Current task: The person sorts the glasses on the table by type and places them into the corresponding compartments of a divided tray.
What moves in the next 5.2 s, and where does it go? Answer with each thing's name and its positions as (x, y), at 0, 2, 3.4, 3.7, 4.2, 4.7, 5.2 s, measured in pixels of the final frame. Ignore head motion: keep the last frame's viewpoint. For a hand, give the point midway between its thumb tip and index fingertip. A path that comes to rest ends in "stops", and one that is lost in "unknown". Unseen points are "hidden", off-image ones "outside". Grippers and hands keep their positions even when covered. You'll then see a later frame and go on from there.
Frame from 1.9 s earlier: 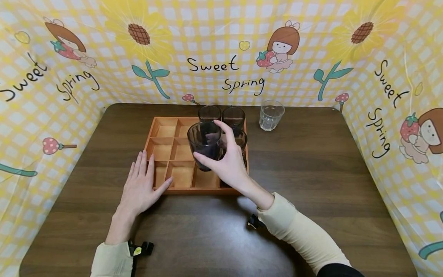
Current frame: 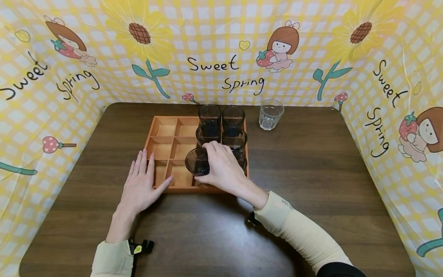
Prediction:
right hand: (193, 161) (202, 145) (264, 107) (266, 107) (268, 109) (263, 111) (261, 103)

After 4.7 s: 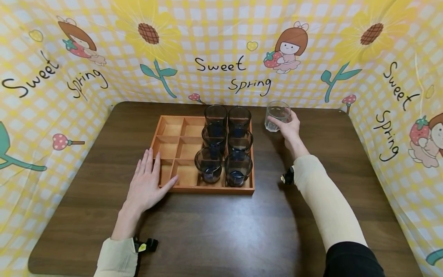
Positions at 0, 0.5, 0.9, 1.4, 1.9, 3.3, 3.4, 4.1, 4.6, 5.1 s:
clear faceted glass tumbler: (277, 116) (272, 112) (266, 101) (234, 104) (216, 110) (195, 119) (194, 120) (190, 112) (191, 114) (190, 120)
right hand: (269, 113) (268, 104) (264, 90) (232, 87) (208, 94) (187, 116) (187, 118) (185, 107) (181, 111) (182, 118)

